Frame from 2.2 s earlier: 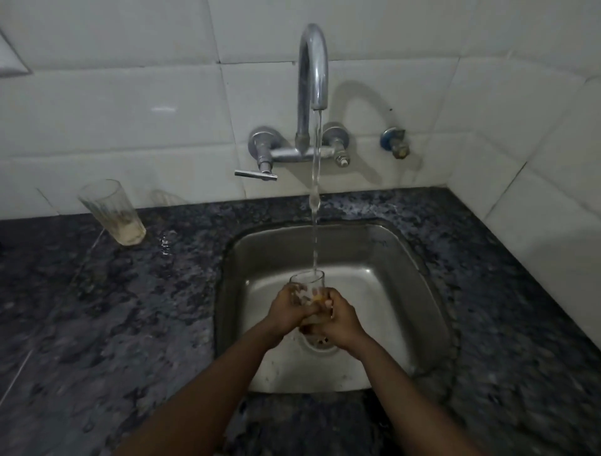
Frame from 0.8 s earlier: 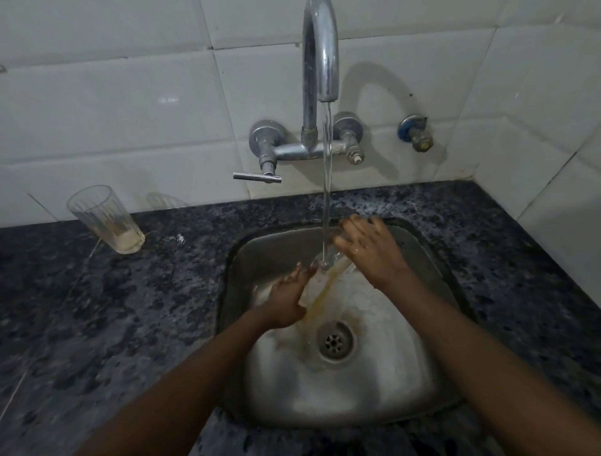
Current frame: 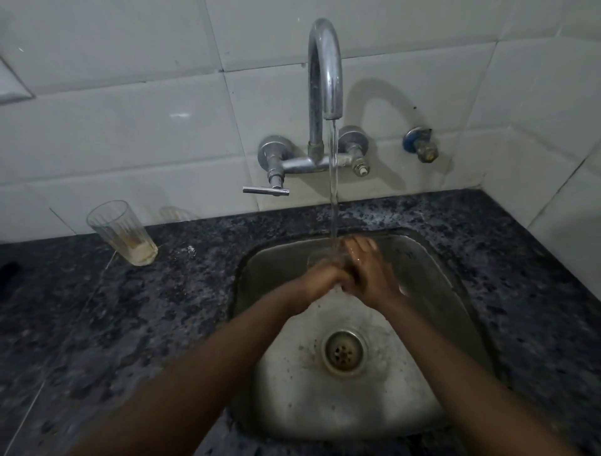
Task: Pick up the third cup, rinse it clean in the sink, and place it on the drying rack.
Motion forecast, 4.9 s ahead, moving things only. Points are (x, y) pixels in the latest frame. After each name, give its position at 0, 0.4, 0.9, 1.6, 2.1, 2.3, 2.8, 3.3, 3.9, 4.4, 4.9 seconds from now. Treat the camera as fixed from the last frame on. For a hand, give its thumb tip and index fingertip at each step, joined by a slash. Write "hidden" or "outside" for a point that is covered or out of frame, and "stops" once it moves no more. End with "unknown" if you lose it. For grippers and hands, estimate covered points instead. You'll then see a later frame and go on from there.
clear drinking glass: (333, 263) (346, 253) (338, 268) (340, 299) (349, 284) (341, 277) (340, 271) (333, 270) (332, 269) (329, 265) (324, 266)
chrome tap lever handle: (266, 191) (266, 191) (266, 191) (266, 191) (266, 191) (266, 191) (266, 191) (266, 191) (266, 191) (266, 191) (275, 184)
left hand: (356, 281)/(364, 276) (341, 223)/(348, 241) (331, 246)/(337, 263) (325, 241)/(332, 266) (347, 237)/(342, 261) (340, 239)/(340, 256) (332, 232)/(340, 253) (311, 244)/(324, 247) (325, 250)/(325, 240) (271, 201)/(287, 213) (286, 195)/(279, 196)
right hand: (343, 279)/(341, 242) (345, 265)/(349, 232) (337, 299)/(341, 264) (324, 309)/(323, 293) (331, 295)/(328, 287) (339, 302)/(348, 258) (332, 297)/(352, 270) (313, 288)/(338, 247) (329, 245)/(314, 255) (311, 280)/(340, 223) (309, 281)/(344, 223)

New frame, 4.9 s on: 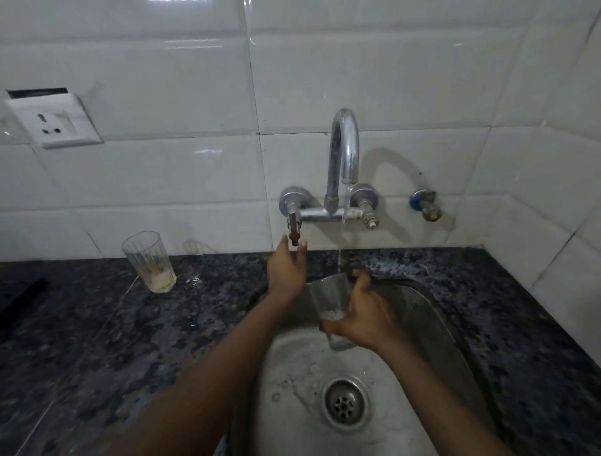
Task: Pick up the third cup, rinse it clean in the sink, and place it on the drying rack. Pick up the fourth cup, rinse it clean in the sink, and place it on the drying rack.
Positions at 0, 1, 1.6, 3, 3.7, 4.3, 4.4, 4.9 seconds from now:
clear drinking glass: (334, 308) (272, 312) outside (0, 271) outside stops
clear ribbed drinking glass: (150, 262) (150, 262) (150, 262) (150, 262) (136, 270) (176, 326) (207, 323) (247, 340)
left hand: (302, 240)/(295, 240) (251, 356)/(256, 355) outside outside outside (186, 357)/(180, 319) (220, 349)/(203, 315) (272, 366)/(237, 326)
right hand: (318, 322)/(353, 270) (252, 342)/(279, 294) outside outside (111, 278)/(129, 281) (140, 339)/(157, 324) (205, 293)/(226, 250) (294, 237)/(293, 209)

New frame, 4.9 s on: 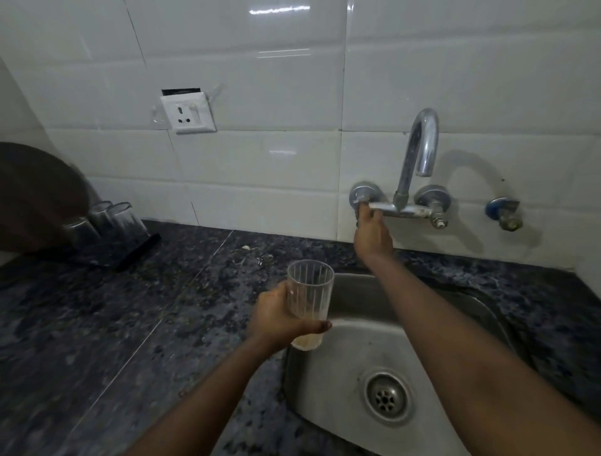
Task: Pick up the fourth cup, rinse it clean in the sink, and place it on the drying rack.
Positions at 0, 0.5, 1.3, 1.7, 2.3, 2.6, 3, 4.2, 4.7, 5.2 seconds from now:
clear ribbed drinking glass: (309, 304) (343, 330) (393, 333) (403, 333) (403, 323) (398, 321) (410, 310) (405, 293) (392, 293) (395, 296)
left hand: (329, 325)/(303, 289) (368, 349)/(344, 320) (363, 291)/(382, 310) (358, 317)/(362, 315) (414, 333)/(415, 319) (364, 316)/(389, 316) (405, 298)/(420, 295) (419, 242)/(404, 265) (400, 251)/(397, 274) (412, 259)/(400, 277)
right hand: (360, 224)/(363, 200) (386, 319)/(381, 324) (376, 364)/(398, 338) (436, 336)/(424, 315) (431, 337)/(418, 309) (408, 346)/(409, 310) (388, 341)/(409, 312) (401, 311)/(415, 273) (386, 319)/(405, 270) (389, 326)/(406, 292)

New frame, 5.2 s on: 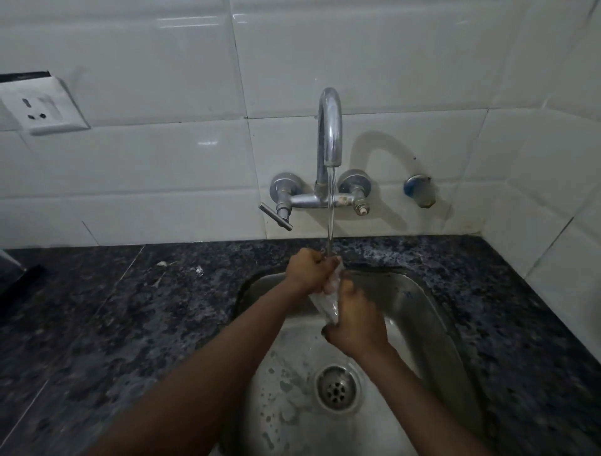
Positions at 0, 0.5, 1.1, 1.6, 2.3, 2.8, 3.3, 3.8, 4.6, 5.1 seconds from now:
clear ribbed drinking glass: (329, 293) (326, 293) (333, 294) (327, 293) (337, 296) (344, 281) (336, 301) (339, 283) (342, 284) (318, 279)
left hand: (339, 254)/(328, 275) (331, 252)/(325, 272) (348, 251)/(329, 275) (330, 254)/(323, 271) (333, 248)/(328, 271) (335, 249)/(337, 256) (334, 271)/(341, 262) (314, 256)/(319, 261) (342, 258)/(341, 265) (296, 250)/(322, 259)
right hand: (324, 329)/(338, 289) (322, 326)/(340, 277) (302, 309)/(330, 294) (317, 321)/(335, 270) (324, 322)/(332, 286) (332, 314)/(355, 277) (332, 336)/(334, 282) (321, 310)/(348, 243) (339, 257)/(317, 266) (327, 258)/(333, 233)

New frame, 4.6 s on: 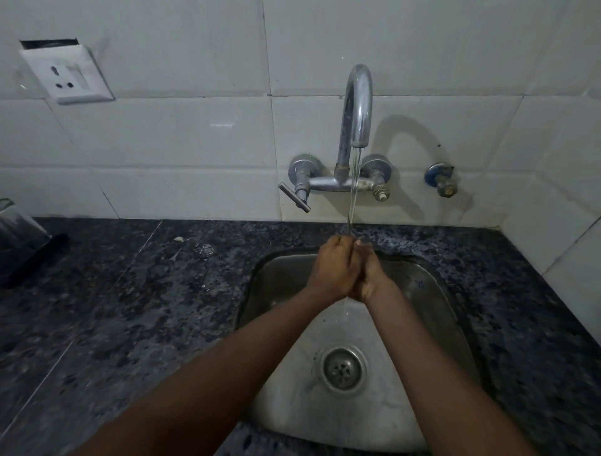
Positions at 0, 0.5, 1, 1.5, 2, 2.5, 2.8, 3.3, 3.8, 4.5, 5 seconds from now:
clear ribbed drinking glass: (357, 268) (334, 261) (332, 256) (336, 253) (334, 260) (331, 275) (346, 286) (300, 285) (94, 262) outside outside
left hand: (359, 241)/(357, 249) (313, 231)/(337, 243) (318, 218)/(326, 222) (304, 193)/(292, 192) (311, 229)/(323, 249) (311, 276)/(336, 288) (327, 288)/(341, 300) (279, 286)/(288, 304) (59, 307)/(73, 317) outside outside
right hand: (355, 241)/(333, 249) (345, 241)/(352, 216) (332, 238)/(344, 219) (325, 230)/(320, 239) (328, 273)/(339, 248) (313, 280)/(340, 244) (319, 292)/(345, 253) (275, 296)/(299, 257) (89, 284)/(109, 238) outside outside

